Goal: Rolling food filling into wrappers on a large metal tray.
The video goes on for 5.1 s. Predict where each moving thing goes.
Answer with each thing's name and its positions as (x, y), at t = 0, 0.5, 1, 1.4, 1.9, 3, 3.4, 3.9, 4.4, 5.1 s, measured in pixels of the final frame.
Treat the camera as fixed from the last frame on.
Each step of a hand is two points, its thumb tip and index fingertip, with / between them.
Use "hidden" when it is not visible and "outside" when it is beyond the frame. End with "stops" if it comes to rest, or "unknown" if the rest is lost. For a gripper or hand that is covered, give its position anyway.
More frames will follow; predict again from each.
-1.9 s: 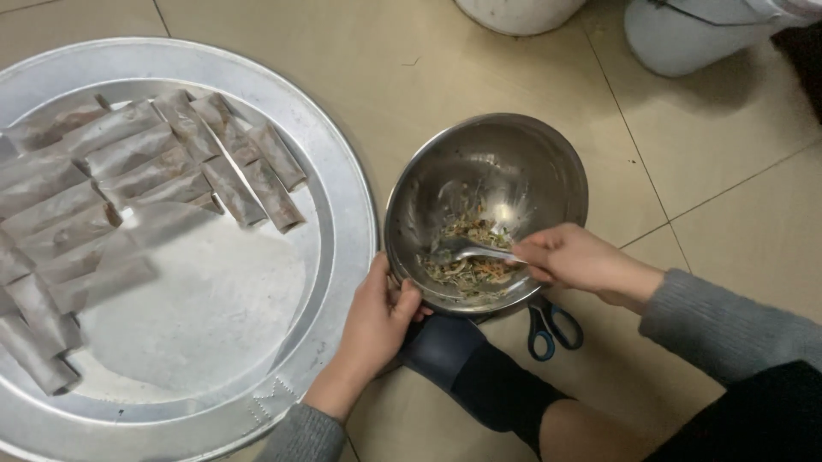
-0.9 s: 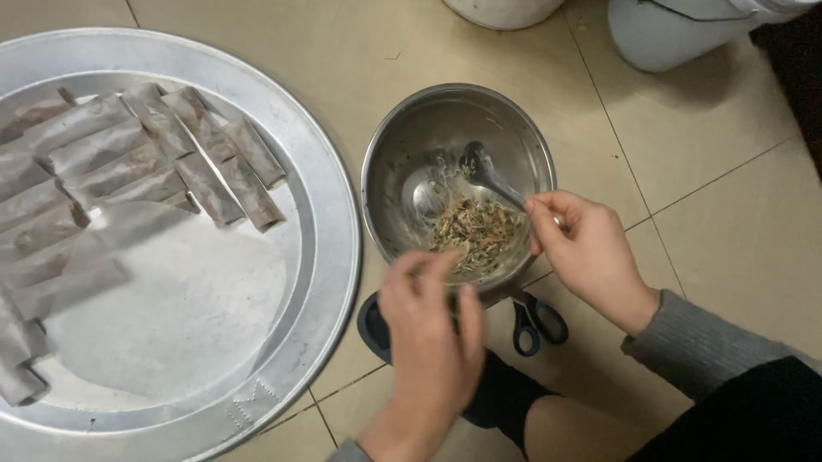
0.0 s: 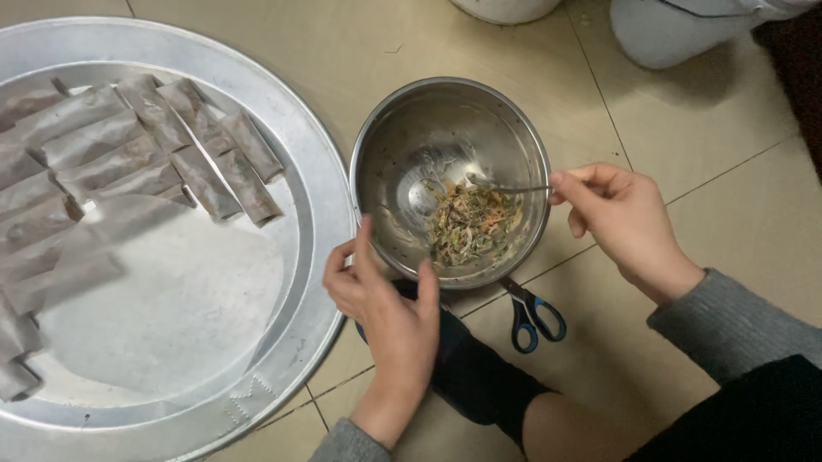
steel mixing bowl: (451, 184) (456, 187) (466, 175) (471, 169) (463, 202) (440, 184) stops
metal spoon: (511, 189) (501, 144) (506, 225) (520, 255) (519, 235) (230, 309) (234, 301) (215, 300) (207, 301) (242, 293)
portion of minced filling: hidden hidden hidden hidden (474, 217) (195, 312) (202, 299) (187, 302) (177, 300) (210, 295)
left hand: (425, 265)/(371, 226) (413, 265)/(370, 233) (414, 227)/(374, 166) (430, 190)/(380, 138) (396, 239)/(372, 164) (179, 413)/(192, 393) outside outside outside outside
right hand: (562, 183)/(555, 192) (548, 159)/(538, 143) (566, 247)/(544, 234) (576, 285)/(550, 264) (571, 249)/(542, 239) (279, 297)/(272, 297) (270, 291)/(274, 286) (252, 286)/(251, 281) (240, 288)/(242, 279) (275, 281)/(276, 274)

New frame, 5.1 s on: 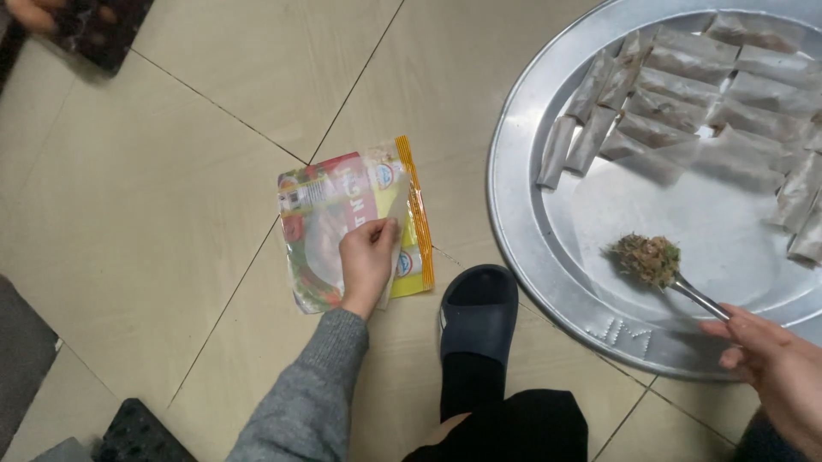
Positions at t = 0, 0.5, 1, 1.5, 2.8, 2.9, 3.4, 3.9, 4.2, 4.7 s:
metal spoon: (690, 291) (677, 288) (661, 282) (695, 313) (661, 282) (661, 279) (694, 299) (649, 302) (675, 279) (658, 283)
rice paper wrapper: (681, 225) (681, 225) (681, 225) (681, 225) (639, 234) (639, 233) (633, 234) (626, 229) (630, 230) (637, 234)
portion of minced filling: (646, 259) (633, 259) (614, 255) (636, 266) (615, 274) (613, 281) (605, 281) (612, 271) (616, 274) (619, 278)
left hand: (392, 226)/(392, 224) (373, 244)/(377, 234) (407, 287)/(406, 246) (575, 279)/(565, 253) (585, 285)/(576, 293) (586, 297)/(589, 304) (579, 299)/(593, 303) (584, 300)/(596, 303) (586, 302)/(598, 306) (591, 299)/(601, 301)
right hand: (748, 323)/(733, 312) (734, 319)/(714, 312) (714, 318)/(695, 299) (747, 361)/(716, 337) (714, 327)/(707, 302) (714, 328)/(703, 302) (756, 354)/(748, 328) (714, 355)/(699, 338) (733, 342)/(719, 322) (718, 334)/(700, 313)

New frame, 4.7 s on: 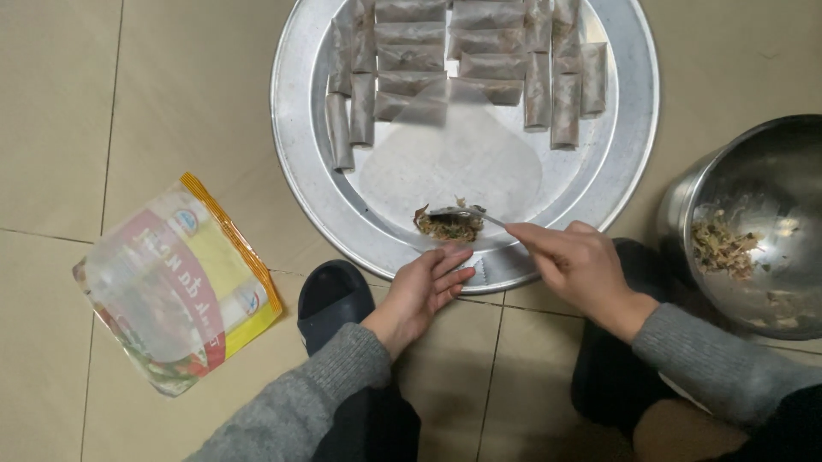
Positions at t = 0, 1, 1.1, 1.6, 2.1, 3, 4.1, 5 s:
metal spoon: (480, 214) (758, 287) (748, 301) (751, 284) stops
left hand: (437, 253)/(452, 247) (424, 262)/(408, 255) (427, 262)/(420, 253) (445, 260)/(439, 255) (447, 262)/(440, 262) (434, 224)/(426, 222) (436, 202)/(437, 187) (446, 239)/(442, 205)
right hand: (537, 240)/(516, 229) (810, 356)/(796, 333) (756, 364)/(755, 336) (560, 285)/(558, 264) (480, 266)/(478, 219) (484, 224)/(487, 220) (455, 218)/(447, 195) (452, 232)/(449, 207)

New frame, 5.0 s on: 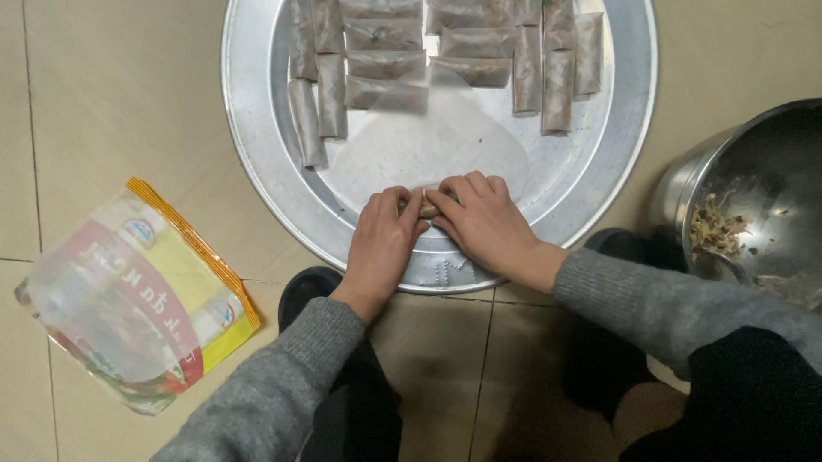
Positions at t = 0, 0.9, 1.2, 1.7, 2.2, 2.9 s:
portion of minced filling: (428, 207) (426, 215) (431, 206) (454, 216) (442, 218) (438, 222)
left hand: (427, 227)/(422, 191) (428, 228)/(418, 201) (418, 203)/(403, 198) (449, 239)/(460, 201) (430, 234)/(429, 197) (431, 237)/(432, 209)
right hand: (433, 219)/(429, 193) (439, 225)/(435, 205) (446, 198)/(450, 177) (488, 194)/(494, 178) (462, 234)/(458, 215) (446, 233)/(443, 215)

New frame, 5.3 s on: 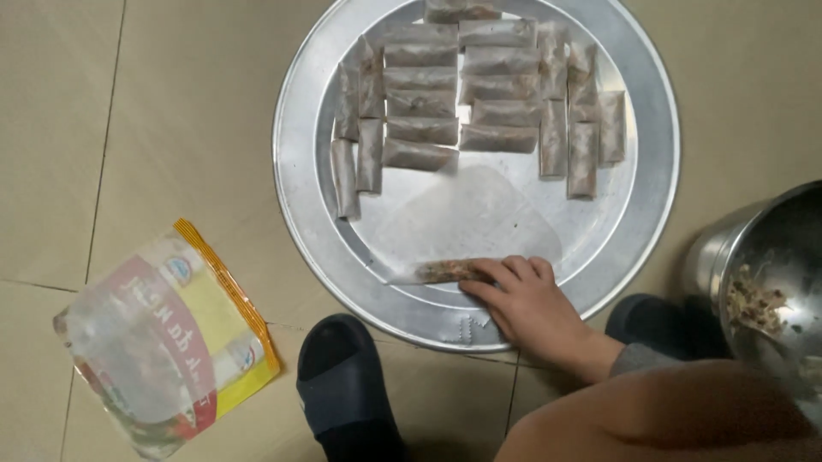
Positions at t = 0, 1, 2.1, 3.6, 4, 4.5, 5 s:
rice paper wrapper: (469, 234) (471, 228) (468, 220) (440, 218) (438, 219) (455, 221) (452, 220)
left hand: outside (429, 281)/(428, 268) (503, 310)/(500, 256) (480, 304)/(472, 246) (454, 316)/(446, 236) (427, 289)/(414, 269) (431, 279)/(427, 283)
right hand: (487, 297)/(460, 282) (504, 291)/(490, 268) (537, 276)/(558, 269) (483, 292)/(485, 247) (455, 309)/(450, 260) (437, 318)/(436, 261) (431, 316)/(436, 254)

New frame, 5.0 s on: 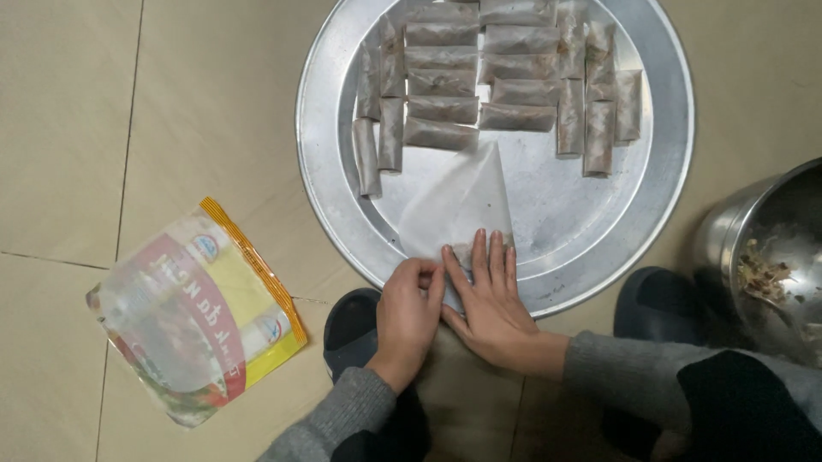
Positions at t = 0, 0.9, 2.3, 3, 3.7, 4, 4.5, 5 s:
left hand: (441, 270)/(437, 274) (465, 284)/(469, 250) (480, 284)/(492, 262) (482, 283)/(482, 278) (496, 278)/(497, 270) (488, 277)/(486, 272) stops
right hand: (440, 306)/(447, 248) (478, 323)/(501, 236) (507, 273)/(499, 253) (498, 269)/(501, 251) (493, 274)/(502, 241) (516, 268)/(510, 242) (495, 266)/(494, 253) (501, 276)/(500, 242)

